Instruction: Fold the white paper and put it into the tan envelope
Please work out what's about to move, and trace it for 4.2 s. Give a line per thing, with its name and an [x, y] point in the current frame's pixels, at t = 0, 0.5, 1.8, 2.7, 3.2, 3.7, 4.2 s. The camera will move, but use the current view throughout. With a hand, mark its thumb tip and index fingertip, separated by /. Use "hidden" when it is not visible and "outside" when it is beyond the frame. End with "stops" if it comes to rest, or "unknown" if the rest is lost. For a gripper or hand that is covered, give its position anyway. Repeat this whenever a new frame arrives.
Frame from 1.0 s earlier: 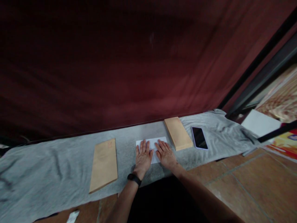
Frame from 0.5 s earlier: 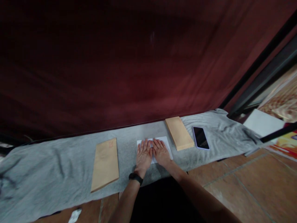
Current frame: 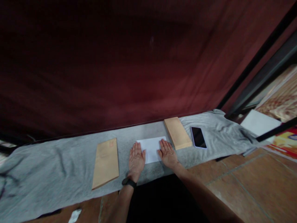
left hand: [144, 152]/[139, 144] [140, 155]/[137, 147] [141, 155]/[138, 152] [161, 157]/[162, 156] [159, 155]/[160, 147] [150, 155]/[151, 145] [143, 155]/[140, 145]
right hand: [159, 151]/[161, 142] [167, 160]/[167, 150] [165, 166]/[165, 155] [171, 158]/[169, 150] [168, 154]/[167, 145] [150, 153]/[149, 145] [155, 151]/[157, 142]

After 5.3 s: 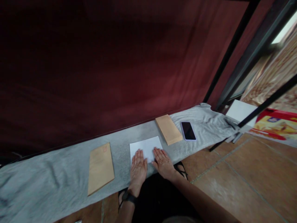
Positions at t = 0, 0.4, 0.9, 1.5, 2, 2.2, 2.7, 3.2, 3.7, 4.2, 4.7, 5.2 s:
white paper: [146, 151] [146, 152] [146, 152] [144, 152] [144, 151] [137, 143] [145, 155] [146, 158] [143, 151] stops
left hand: [144, 161]/[142, 151] [134, 164]/[130, 156] [144, 151]/[143, 143] [129, 158]/[125, 153] unknown
right hand: [153, 162]/[153, 151] [160, 160]/[161, 150] [147, 148]/[146, 142] [154, 149]/[156, 140] [155, 149]/[156, 141] [158, 148]/[158, 140] [163, 159]/[155, 150] [165, 161]/[155, 160] [156, 151]/[156, 154] [153, 146]/[153, 145] stops

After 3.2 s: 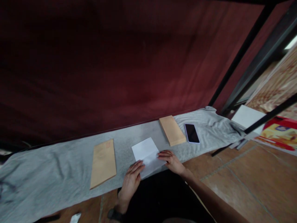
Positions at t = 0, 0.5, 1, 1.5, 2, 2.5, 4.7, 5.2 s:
white paper: [148, 157] [145, 150] [144, 148] [144, 149] [144, 149] [144, 149] [143, 149] [143, 139]
left hand: [136, 175]/[146, 167] [139, 161]/[140, 161] [136, 155]/[135, 154] [136, 156]/[135, 153] [156, 161]/[152, 150] [151, 163]/[147, 151] unknown
right hand: [167, 162]/[156, 159] [158, 151]/[158, 153] [155, 146]/[155, 145] [155, 146]/[154, 142] [155, 147]/[154, 143] [151, 156]/[149, 148] [146, 161]/[146, 151] [149, 144]/[143, 142]

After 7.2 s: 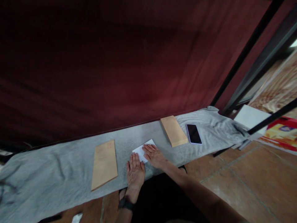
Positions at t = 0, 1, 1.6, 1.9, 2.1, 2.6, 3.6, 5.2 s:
tan envelope: [105, 164] [105, 164] [105, 164] [105, 164] [105, 164] [105, 164] [105, 164] [114, 160]
left hand: [140, 164]/[136, 154] [145, 155]/[139, 148] [138, 159]/[133, 151] [139, 159]/[134, 151] [140, 159]/[135, 151] [139, 161]/[132, 153] [144, 159]/[136, 151] [118, 173]/[112, 176]
right hand: [145, 155]/[143, 148] [153, 150]/[152, 142] [156, 154]/[153, 145] [151, 164]/[150, 153] [156, 162]/[155, 151] [158, 160]/[157, 151] [153, 158]/[151, 161] [144, 160]/[143, 153]

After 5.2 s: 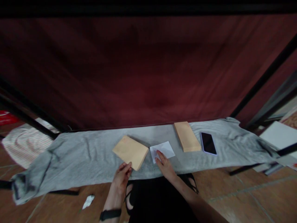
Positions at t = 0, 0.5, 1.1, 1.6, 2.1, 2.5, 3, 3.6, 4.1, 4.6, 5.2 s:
white paper: [162, 152] [164, 149] [164, 149] [164, 149] [164, 149] [164, 149] [164, 149] [164, 149] [160, 151] [166, 146] [162, 153]
tan envelope: [130, 152] [142, 159] [151, 161] [153, 163] [155, 164] [156, 166] [157, 168] [152, 165] [135, 166] stops
left hand: [132, 164]/[127, 165] [146, 171]/[142, 172] [152, 174]/[155, 153] [151, 171]/[158, 155] [153, 172]/[160, 157] [153, 173]/[162, 159] [154, 174]/[161, 159] [149, 171]/[154, 155] [135, 173]/[134, 157] stops
right hand: [156, 158]/[155, 152] [154, 163]/[151, 163] [164, 166]/[162, 165] [172, 162]/[170, 161] [170, 164]/[167, 164] [169, 167]/[165, 165] [175, 165]/[172, 166] [173, 161]/[170, 161] [166, 153]/[170, 146] [173, 146]/[173, 148] [172, 152]/[170, 152]

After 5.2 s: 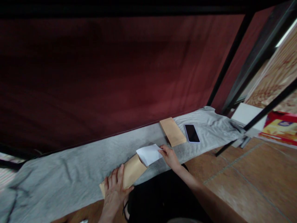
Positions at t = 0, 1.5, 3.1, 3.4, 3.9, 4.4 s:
tan envelope: [125, 176] [137, 166] [143, 147] [145, 147] stops
left hand: [128, 183]/[122, 166] [139, 175]/[137, 155] [143, 152]/[142, 150] [145, 150]/[143, 147] [150, 152]/[150, 145] [155, 165]/[154, 156]
right hand: [160, 150]/[159, 151] [153, 157]/[152, 162] [163, 154]/[160, 153] [160, 154]/[155, 150] [160, 158]/[154, 154] [159, 158]/[155, 155]

